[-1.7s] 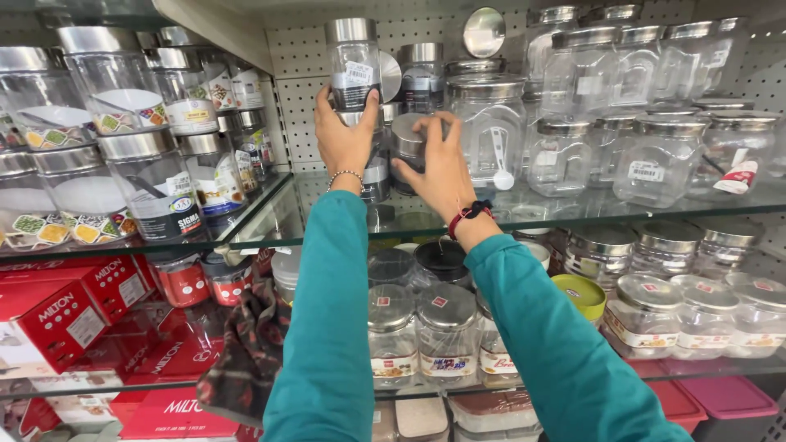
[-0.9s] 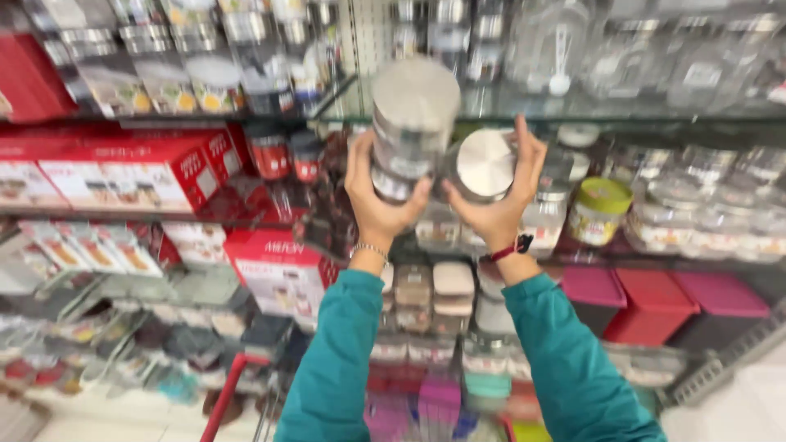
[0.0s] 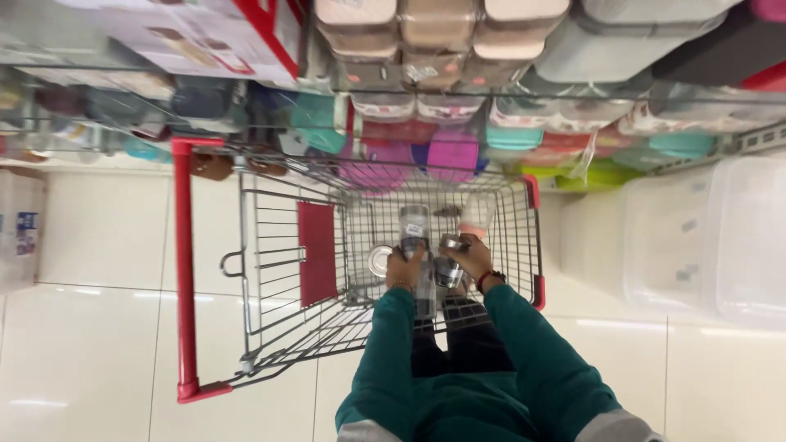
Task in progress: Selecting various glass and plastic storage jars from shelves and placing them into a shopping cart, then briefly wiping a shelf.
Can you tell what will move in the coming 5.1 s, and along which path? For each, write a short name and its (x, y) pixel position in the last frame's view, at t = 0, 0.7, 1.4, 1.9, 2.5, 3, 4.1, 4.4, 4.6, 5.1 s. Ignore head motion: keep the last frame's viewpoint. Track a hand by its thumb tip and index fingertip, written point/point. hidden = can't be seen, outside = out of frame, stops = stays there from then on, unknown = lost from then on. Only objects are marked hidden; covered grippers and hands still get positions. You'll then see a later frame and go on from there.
pair of steel-lidded jars with dark labels: (416, 249) (416, 214) hidden hidden hidden hidden hidden hidden hidden hidden
small steel-lidded glass jar: (451, 259) (459, 234) hidden hidden hidden hidden hidden hidden hidden hidden
left hand: (424, 244)/(403, 249) (427, 222)/(423, 207) outside unknown
right hand: (440, 251)/(461, 233) (463, 217)/(463, 205) outside unknown

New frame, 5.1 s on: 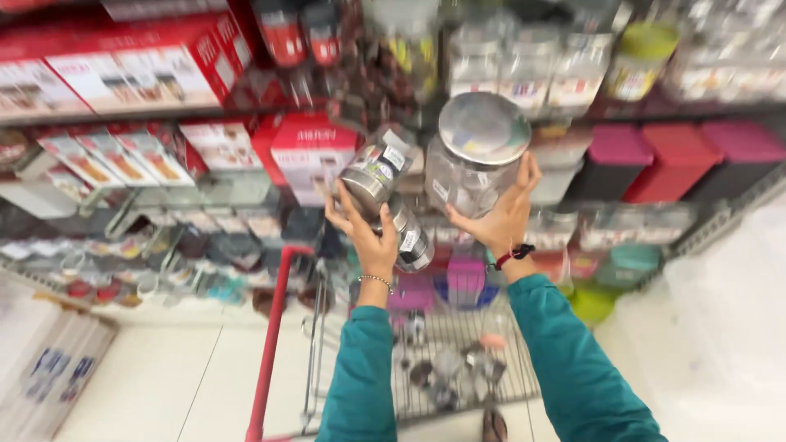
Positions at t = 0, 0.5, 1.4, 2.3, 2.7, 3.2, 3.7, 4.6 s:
pair of steel-lidded glass jars: (387, 199) (403, 325) (428, 340) hidden hidden hidden hidden hidden
large clear jar with scoop: (475, 156) (453, 297) (467, 308) (468, 329) stops
left hand: (384, 205)/(335, 182) (392, 318)/(366, 303) (420, 328)/(404, 323) (477, 66)/(477, 29) outside outside outside outside
right hand: (450, 203)/(529, 152) (447, 319)/(475, 274) (472, 302)/(479, 295) (530, 73)/(554, 33) outside outside outside outside

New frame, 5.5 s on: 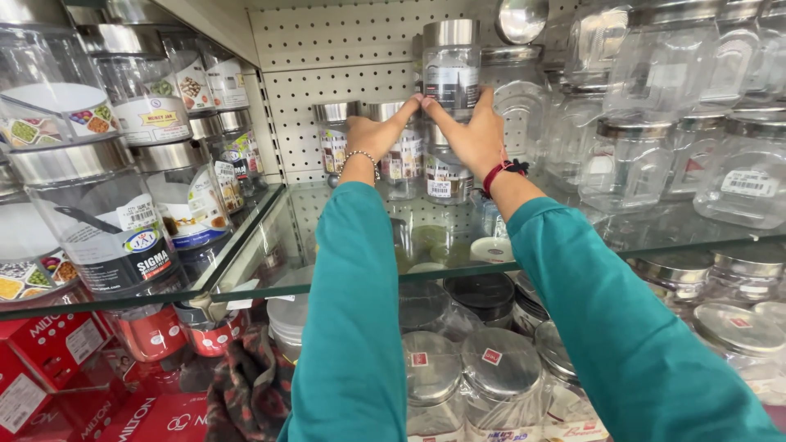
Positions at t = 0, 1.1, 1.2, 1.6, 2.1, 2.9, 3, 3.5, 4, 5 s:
pair of small jars with colourful labels: (368, 147) (331, 144) (331, 143) (344, 114) (356, 149) outside outside outside outside outside
stack of two steel-lidded jars: (451, 113) (446, 113) (447, 111) (457, 110) (577, 148) outside outside outside outside outside
left hand: (419, 99)/(352, 125) (366, 119)/(319, 130) (368, 120)/(328, 129) (393, 115)/(340, 109) (407, 148)/(326, 129) outside outside outside outside outside
right hand: (425, 103)/(470, 92) (424, 102)/(457, 107) (424, 102)/(457, 107) (431, 95)/(463, 90) (553, 100)/(570, 102) outside outside outside outside outside

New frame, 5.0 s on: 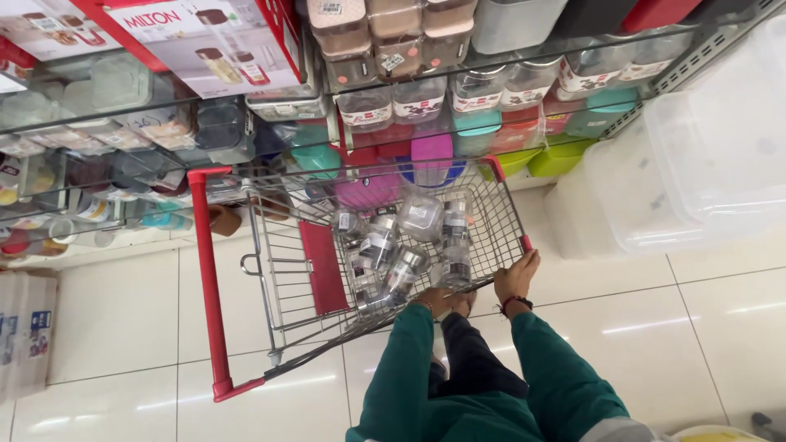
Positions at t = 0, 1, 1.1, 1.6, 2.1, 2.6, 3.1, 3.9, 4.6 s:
wire shopping cart with red handle: (368, 255) (295, 259) (291, 259) (271, 255) (231, 260) stops
left hand: (467, 297)/(455, 292) (388, 300)/(373, 300) (385, 294)/(369, 297) (373, 272)/(361, 279) (354, 174)/(359, 152) outside unknown
right hand: (504, 267)/(535, 248) (447, 249)/(447, 237) (444, 245)/(443, 233) (430, 242)/(420, 224) (397, 159)/(394, 128) outside unknown

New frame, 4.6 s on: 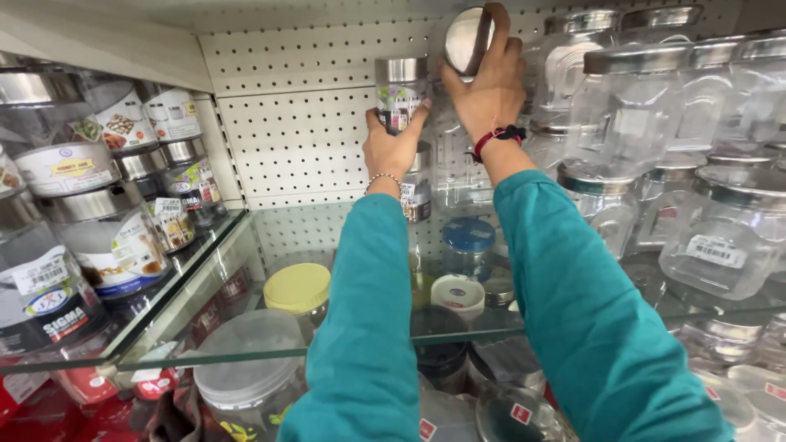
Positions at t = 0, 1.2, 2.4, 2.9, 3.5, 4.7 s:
pair of small labelled steel-lidded jars: (405, 138) (378, 150) (214, 244) outside outside outside
large and small clear jar pair: (469, 104) (472, 113) hidden hidden outside outside
left hand: (430, 106)/(381, 114) (373, 89)/(365, 112) outside/(137, 110) unknown
right hand: (442, 69)/(497, 5) (479, 41)/(550, 2) unknown

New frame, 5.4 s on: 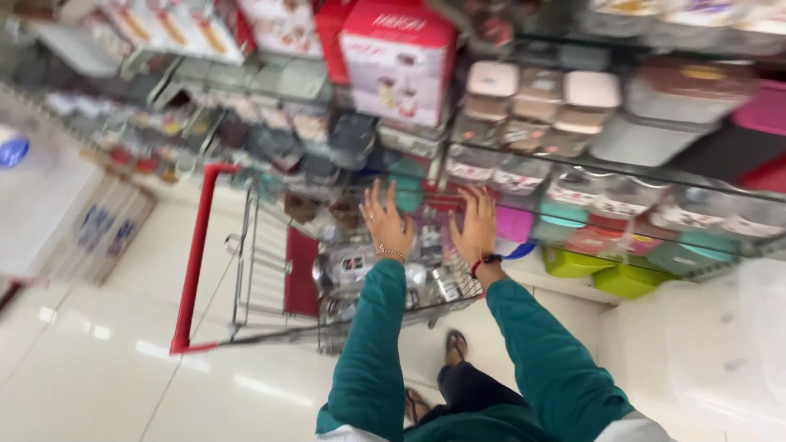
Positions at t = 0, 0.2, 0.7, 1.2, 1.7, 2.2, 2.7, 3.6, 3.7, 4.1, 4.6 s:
pair of clear square jars: outside outside outside outside outside outside outside (372, 229) (370, 247) (365, 246) hidden
clear square jar with barcode sticker: outside outside outside outside outside outside outside (409, 227) (415, 254) (427, 280) hidden
left hand: (406, 212)/(391, 181) (476, 162)/(479, 127) outside outside outside outside outside (377, 216)/(344, 222) (375, 232)/(347, 248) (377, 232)/(347, 254) (393, 225)/(383, 214)
right hand: (453, 211)/(465, 188) (520, 156)/(547, 127) outside unknown

